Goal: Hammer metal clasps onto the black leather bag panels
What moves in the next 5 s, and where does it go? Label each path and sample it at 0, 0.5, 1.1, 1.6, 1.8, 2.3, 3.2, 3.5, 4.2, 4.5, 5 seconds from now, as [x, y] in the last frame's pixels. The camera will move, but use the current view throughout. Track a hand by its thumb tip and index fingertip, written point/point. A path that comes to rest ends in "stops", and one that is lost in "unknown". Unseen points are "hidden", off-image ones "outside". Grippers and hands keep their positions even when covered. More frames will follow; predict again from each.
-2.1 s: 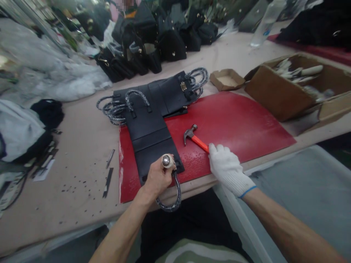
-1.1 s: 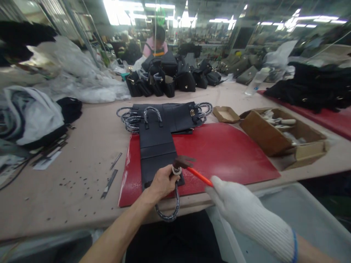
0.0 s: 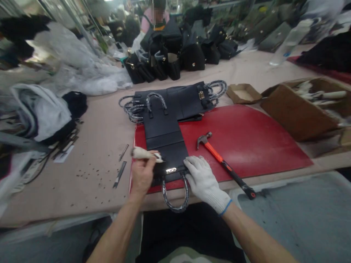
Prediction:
white-wrapped punch tool: [145, 154] [102, 163] stops
flat steel punch: [120, 175] [120, 175] [120, 175] [120, 175] [120, 175] [120, 175] [122, 168] [114, 166] [150, 169] [150, 170] [159, 176]
left hand: [154, 157]/[157, 154] [110, 167]/[106, 169] [159, 176]/[163, 177] [152, 179]/[162, 181] [154, 180]/[163, 182] [153, 181]/[163, 180] [122, 174]/[119, 175] [121, 171]/[117, 172] [156, 170]/[154, 165] [156, 171]/[155, 167] [164, 174]/[163, 172]
right hand: [190, 174]/[184, 162] [190, 173]/[184, 163] [179, 170]/[178, 168] [179, 170]/[176, 171] [187, 173]/[184, 178] [181, 178]/[175, 165] [181, 179]/[174, 161] stops

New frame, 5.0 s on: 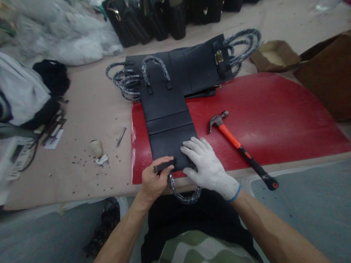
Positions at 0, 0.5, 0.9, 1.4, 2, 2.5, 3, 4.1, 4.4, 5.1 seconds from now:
orange-handled claw hammer: [239, 146] [239, 146] [239, 146] [239, 146] [238, 145] [279, 137] [310, 155] [238, 148] stops
flat steel punch: [164, 166] [165, 165] [165, 166] [168, 161] [171, 159] [174, 156] [175, 155] [168, 161] [163, 161] [170, 162]
left hand: [171, 164]/[169, 161] [172, 164]/[171, 161] [172, 164]/[171, 162] [172, 161]/[174, 159] [174, 161]/[177, 158] [175, 161]/[178, 158] [175, 161]/[179, 159] [173, 162]/[175, 159] [170, 162]/[172, 159] [176, 161]/[177, 160]
right hand: [188, 167]/[180, 150] [188, 167]/[181, 150] [188, 167]/[181, 150] [188, 167]/[181, 151] [240, 151]/[242, 146] [266, 161]/[248, 157] [251, 202]/[239, 196] [191, 166]/[187, 147] stops

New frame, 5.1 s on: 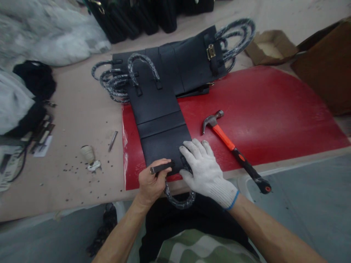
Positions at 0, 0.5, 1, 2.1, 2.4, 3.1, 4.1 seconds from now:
orange-handled claw hammer: [233, 148] [233, 148] [233, 148] [280, 162] [294, 174] [229, 161] [231, 146]
flat steel punch: [162, 167] [165, 165] [170, 166] [173, 159] [173, 159] [174, 160] [108, 148]
left hand: [169, 166]/[169, 164] [170, 164]/[172, 163] [173, 165]/[175, 162] [173, 163]/[177, 160] [174, 163]/[178, 159] [174, 164]/[178, 162] [116, 150]/[118, 152]
right hand: [184, 169]/[181, 149] [184, 169]/[181, 149] [184, 169]/[181, 149] [264, 202]/[245, 190] [275, 234]/[253, 215] [234, 175]/[239, 180] [183, 164]/[179, 148]

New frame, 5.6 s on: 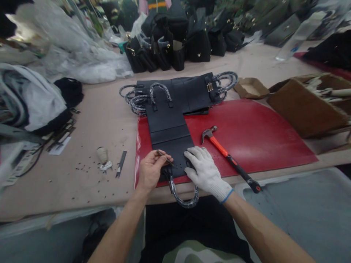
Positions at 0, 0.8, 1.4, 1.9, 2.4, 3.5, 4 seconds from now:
orange-handled claw hammer: [227, 154] [227, 154] [227, 154] [226, 153] [243, 151] [225, 154] [226, 156]
thin round steel punch: [165, 156] [172, 160] [177, 161] [177, 161] [179, 159] [180, 161] [181, 167]
left hand: [166, 154]/[163, 154] [174, 159]/[174, 159] [180, 163]/[181, 164] [179, 163]/[182, 165] [179, 163]/[182, 165] [180, 164]/[182, 167] [181, 169]/[185, 170]
right hand: [188, 167]/[185, 154] [188, 168]/[185, 155] [189, 168]/[185, 156] [228, 157]/[229, 153] [236, 163]/[230, 169] [227, 160]/[230, 164] [187, 174]/[183, 158]

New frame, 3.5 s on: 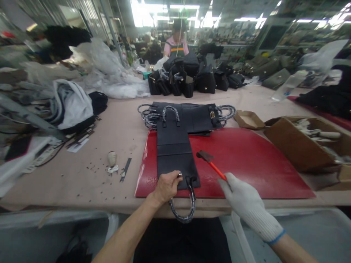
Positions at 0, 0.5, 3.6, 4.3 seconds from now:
orange-handled claw hammer: [221, 174] [222, 176] [218, 173] [236, 172]
thin round steel punch: [180, 175] [181, 180] [138, 155] [138, 155]
left hand: [180, 177]/[181, 181] [181, 182]/[184, 184] [119, 188]/[127, 181] [161, 131]/[164, 128]
right hand: [223, 181]/[226, 184] [186, 188]/[183, 172] [214, 176]/[213, 166] [232, 174]/[233, 166]

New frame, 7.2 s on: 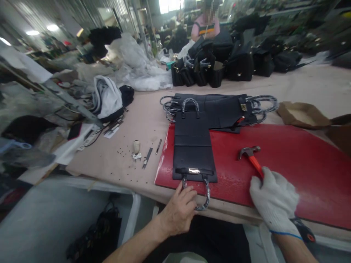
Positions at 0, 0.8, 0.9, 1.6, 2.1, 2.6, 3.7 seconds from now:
white-wrapped punch tool: [137, 149] [137, 149] [137, 149] [137, 149] [135, 148] [146, 158] [164, 170]
flat steel punch: [148, 158] [147, 154] [147, 154] [151, 152] stops
left hand: [194, 211]/[197, 208] [147, 160]/[146, 160] [147, 159]/[144, 160] [147, 158]/[144, 162] [140, 151]/[135, 155] [154, 160]/[154, 159] [172, 173]/[170, 167]
right hand: [254, 175]/[263, 168] [200, 178]/[202, 165] stops

